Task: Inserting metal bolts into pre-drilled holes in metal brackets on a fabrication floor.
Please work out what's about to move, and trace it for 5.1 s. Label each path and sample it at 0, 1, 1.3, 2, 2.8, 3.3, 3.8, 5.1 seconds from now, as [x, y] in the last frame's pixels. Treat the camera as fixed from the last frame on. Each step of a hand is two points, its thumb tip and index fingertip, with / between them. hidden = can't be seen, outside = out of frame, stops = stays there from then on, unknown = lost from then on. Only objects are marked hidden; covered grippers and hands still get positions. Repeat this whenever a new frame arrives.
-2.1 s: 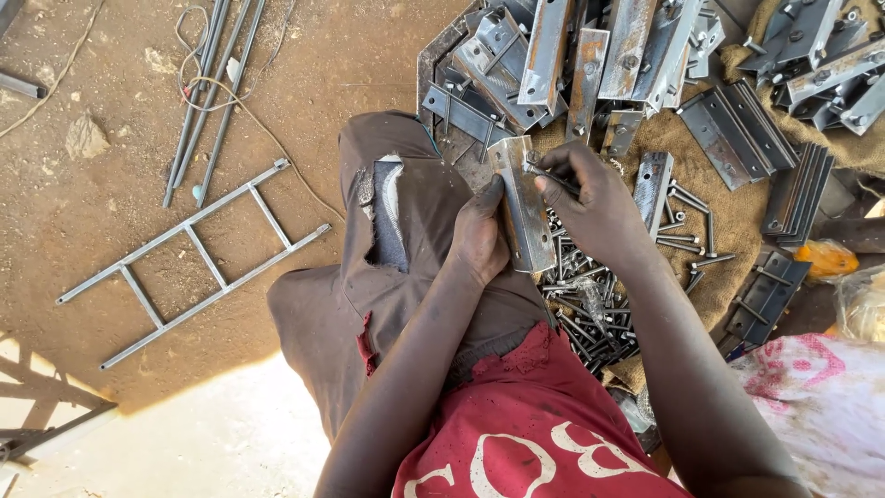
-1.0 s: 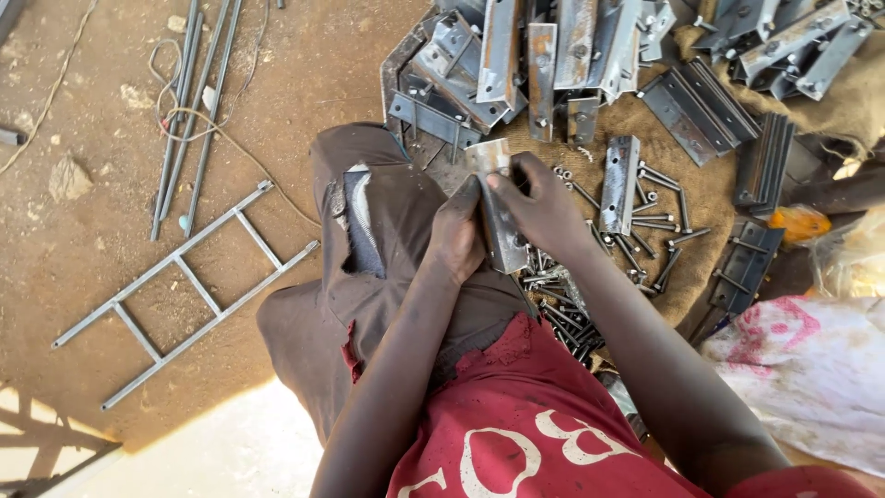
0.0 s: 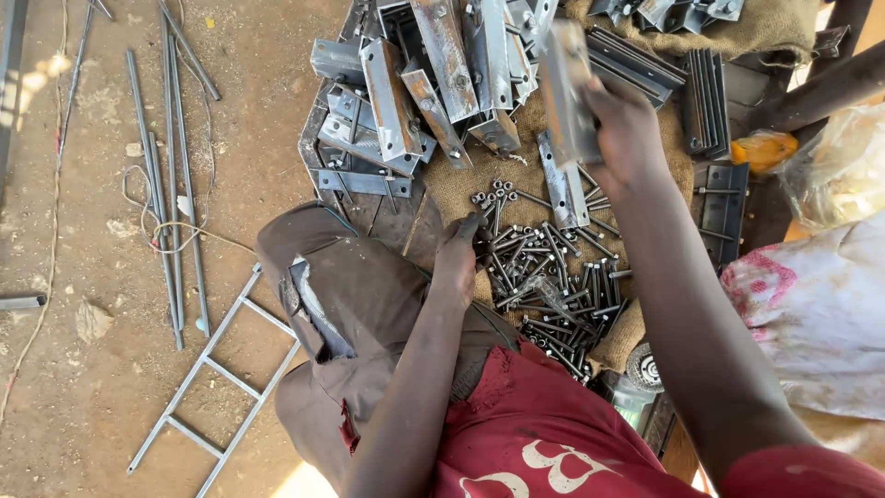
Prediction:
rust-streaked steel angle bracket: [570, 94] [477, 67] stops
dull grey steel angle bracket: hidden [572, 93] [566, 113] [435, 229] [416, 243] [418, 231] [437, 240] [441, 242]
rust-edged steel angle bracket: hidden hidden [559, 108] [557, 150] stops
steel bolt: hidden hidden hidden hidden hidden [476, 191] [419, 185] [425, 218]
left hand: [473, 218]/[482, 222] [466, 217]/[477, 222] [465, 217]/[475, 222] [431, 216]/[427, 211] [401, 229]/[399, 223] [403, 227]/[406, 220] [435, 232]/[421, 222] [434, 238]/[434, 225]
right hand: [593, 89]/[581, 73] [577, 120]/[599, 100] [580, 143]/[601, 103] [491, 217]/[488, 205] [488, 264]/[480, 245] [474, 225]/[480, 220] [426, 203]/[421, 199] [427, 234]/[418, 199]

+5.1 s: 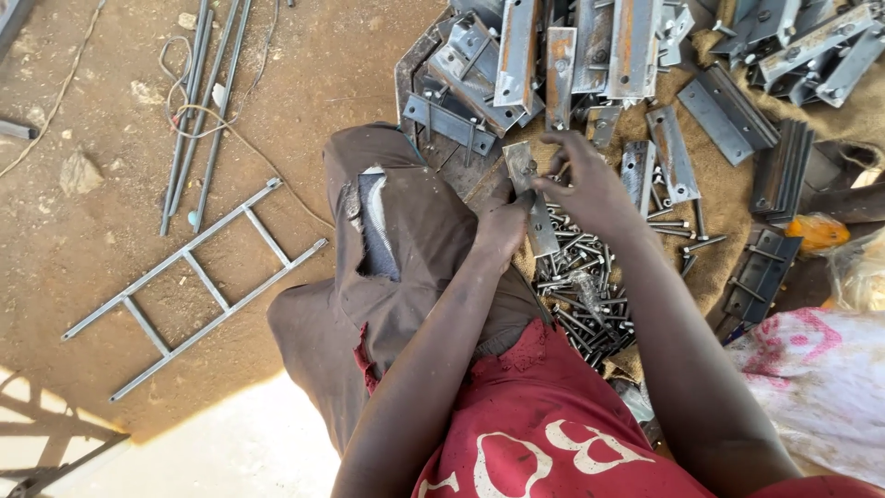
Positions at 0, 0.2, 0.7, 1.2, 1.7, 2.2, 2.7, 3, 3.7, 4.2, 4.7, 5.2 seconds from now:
dull grey steel angle bracket: [531, 199] [512, 190] [510, 184] [508, 179] [513, 176] [648, 148] [637, 116] stops
shiny steel angle bracket: [636, 177] [636, 177] [636, 177] [636, 177] [636, 177] [636, 177] [635, 190] [649, 177] [519, 187] stops
steel bolt: [527, 170] [497, 163] [494, 160] [487, 161] [498, 163] [646, 133] hidden hidden hidden hidden hidden hidden
steel bolt: hidden hidden [564, 173] [549, 194] [539, 197] hidden hidden hidden hidden hidden hidden hidden
left hand: [531, 191]/[530, 181] [514, 184]/[511, 179] [505, 172]/[497, 172] [502, 174]/[502, 178] [508, 177]/[513, 182] [530, 181]/[533, 187] [534, 183]/[533, 192] [532, 184]/[530, 193] [515, 174]/[517, 182] stops
right hand: [539, 181]/[541, 145] [559, 194]/[559, 187] [571, 184]/[567, 179] [560, 199]/[561, 193] [523, 198]/[549, 174] [625, 173]/[654, 161] [625, 177]/[667, 162] [631, 200]/[671, 175] [576, 220]/[572, 213] [574, 248]/[575, 223] [588, 240]/[588, 231] [589, 231]/[598, 230]

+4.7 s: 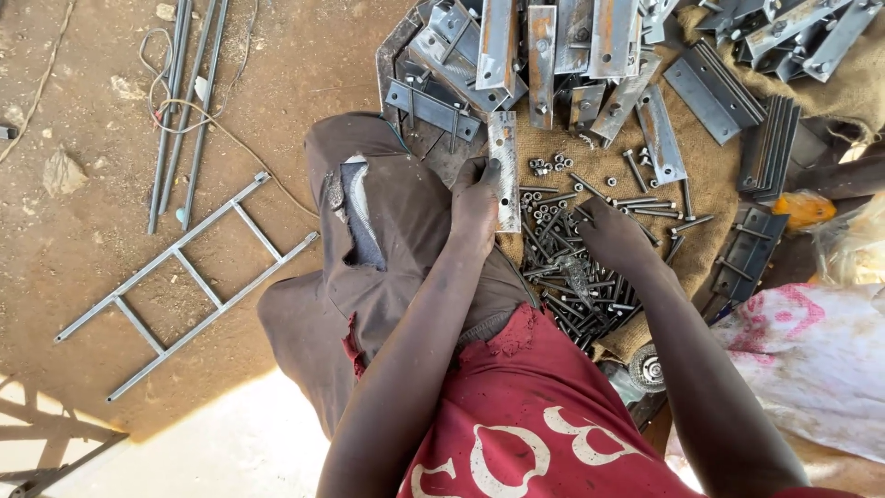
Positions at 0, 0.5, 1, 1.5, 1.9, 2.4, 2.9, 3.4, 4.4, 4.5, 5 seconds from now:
shiny steel angle bracket: [505, 172] [507, 178] [523, 189] [510, 185] [492, 174] [504, 170] [514, 179] [547, 198] [559, 180] [562, 171] [719, 114]
steel bolt: hidden [591, 206] [554, 134] [542, 145] [495, 142] [503, 137] [511, 142] [529, 150] [530, 147] [525, 142] hidden
steel bolt: hidden hidden [553, 149] [550, 160] [541, 182] [532, 203] hidden hidden hidden hidden hidden
left hand: [501, 158]/[502, 167] [499, 161]/[504, 168] [530, 180]/[527, 177] [529, 177]/[528, 174] [509, 164]/[506, 166] [511, 172]/[505, 175] [512, 169]/[510, 173] [526, 180]/[525, 181] [532, 178]/[532, 176] [529, 178]/[526, 172] [533, 171]/[531, 175]
right hand: [582, 227]/[581, 218] [582, 218]/[592, 217] [541, 150]/[542, 141] [545, 164]/[548, 134] [539, 184]/[532, 176] [527, 205]/[528, 175] [564, 161]/[575, 152] [541, 173]/[545, 124] [531, 184]/[557, 152] [526, 207]/[551, 174] [645, 160]/[677, 146]

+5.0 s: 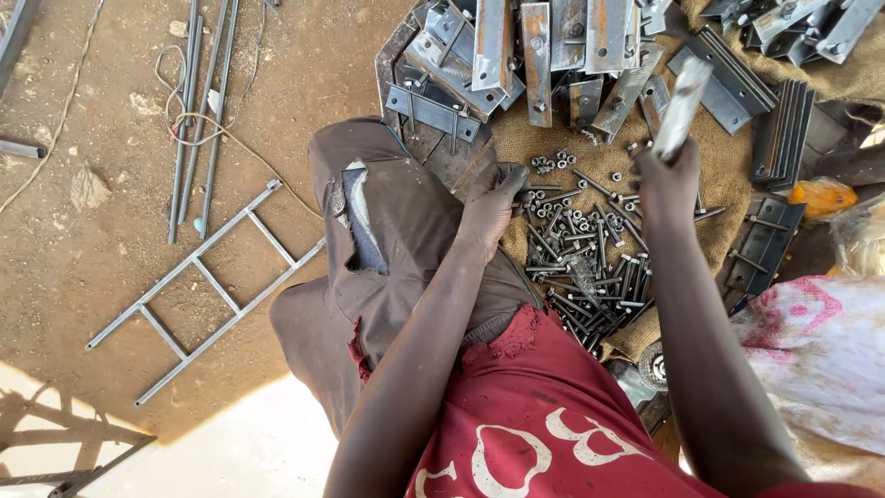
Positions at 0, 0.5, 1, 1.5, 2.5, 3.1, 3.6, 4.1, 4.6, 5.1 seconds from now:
shiny steel angle bracket: [679, 111] [634, 122] stops
rust-edged steel angle bracket: [655, 104] [655, 104] [660, 143] [631, 162] [508, 182] [505, 182] [505, 183] [507, 183] [499, 181] [491, 178]
steel bolt: hidden hidden hidden hidden [639, 174] [563, 133] [529, 152] [512, 152] [502, 150] [486, 149]
steel bolt: hidden hidden hidden hidden hidden [554, 172] [545, 175] [536, 178] [526, 182] [521, 190]
left hand: [524, 171]/[524, 174] [522, 171]/[526, 176] [525, 172]/[521, 179] [523, 169]/[518, 176] [531, 156]/[508, 159] [494, 153]/[498, 169] [498, 157]/[501, 171] [498, 154]/[503, 168] [484, 155]/[494, 168] [470, 153]/[482, 167]
right hand: [639, 154]/[672, 138] [659, 118]/[679, 101] [653, 164]/[683, 155] [622, 188]/[644, 169] [634, 183]/[652, 179] [549, 145]/[549, 137] [530, 159]/[525, 146] [531, 147]/[510, 134] [526, 167]/[520, 161] [526, 182]/[513, 186]

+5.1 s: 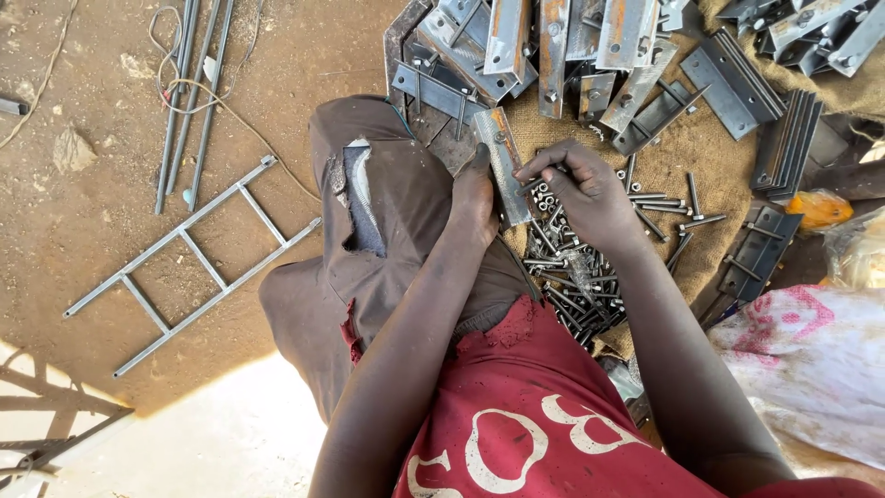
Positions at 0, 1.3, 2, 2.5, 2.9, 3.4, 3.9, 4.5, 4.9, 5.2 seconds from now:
rust-edged steel angle bracket: [503, 166] [670, 95] [660, 100] stops
rusty steel angle bracket: hidden hidden [711, 87] [716, 105] [727, 125] [482, 152] [494, 148] [508, 157] [519, 169] [520, 167]
grey steel angle bracket: hidden hidden [720, 79] [722, 99] [706, 110] stops
pale steel angle bracket: hidden hidden [728, 79] [708, 106] [708, 110] stops
steel bolt: hidden hidden hidden hidden hidden hidden hidden [549, 165] [540, 122] [528, 134]
left hand: [483, 140]/[493, 155] [510, 142]/[515, 157] [509, 153]/[520, 162] [513, 151]/[524, 163] [519, 151]/[531, 158] [484, 145]/[475, 139] [480, 145]/[483, 138] [513, 158]/[515, 153] [523, 168]/[522, 163] [521, 168]/[522, 165]
right hand: [542, 172]/[528, 174] [641, 122]/[689, 98] [727, 119]/[767, 87] [706, 136]/[752, 126] [718, 145]/[738, 131] [550, 175]/[541, 162] [545, 204]/[557, 188] [556, 157]/[558, 146] [549, 122]/[559, 112] [539, 139]/[537, 129]

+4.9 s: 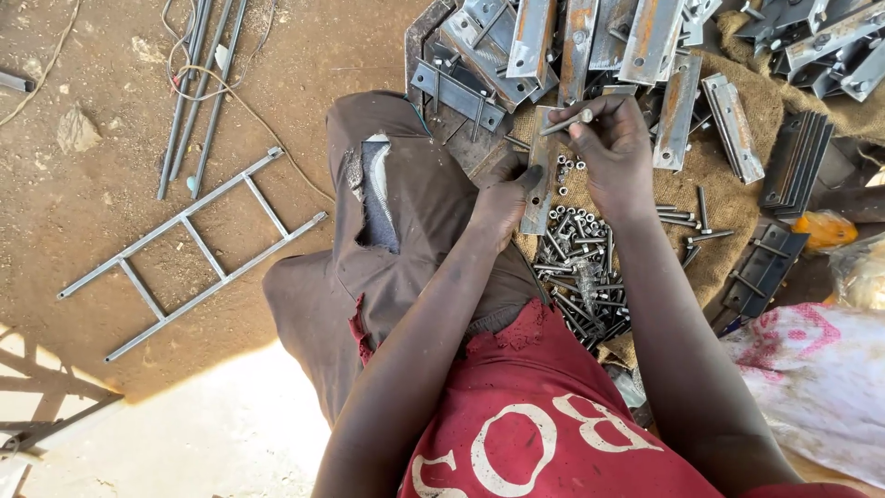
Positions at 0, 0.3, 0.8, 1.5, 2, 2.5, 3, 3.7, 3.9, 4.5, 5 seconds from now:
rusty steel angle bracket: [539, 170] [541, 168] [519, 154] [523, 157] [529, 154] [613, 30] [582, 15] stops
grey steel angle bracket: [733, 127] [733, 127] [733, 127] [733, 127] [733, 127] [733, 127] [733, 127] [822, 103] [755, 108] [516, 165] [520, 155]
steel bolt: [567, 123] [553, 134] [504, 126] [507, 133] [520, 136] hidden hidden hidden hidden hidden hidden
left hand: [543, 169]/[542, 165] [541, 170]/[542, 166] [517, 151]/[516, 151] [523, 156]/[520, 162] [530, 161]/[533, 162] [509, 140]/[530, 150] [543, 149]/[554, 154] [552, 155]/[561, 162] [562, 152]/[567, 158] [500, 134]/[489, 137] [505, 138]/[505, 139]
right hand: [576, 124]/[587, 114] [564, 141]/[563, 130] [543, 157]/[545, 145] [574, 193]/[575, 184] [528, 193]/[563, 143] [607, 80]/[653, 1] [736, 58]/[748, 35] [762, 150]/[791, 148] [694, 166]/[711, 155] [593, 180]/[599, 167] [578, 184]/[581, 176]

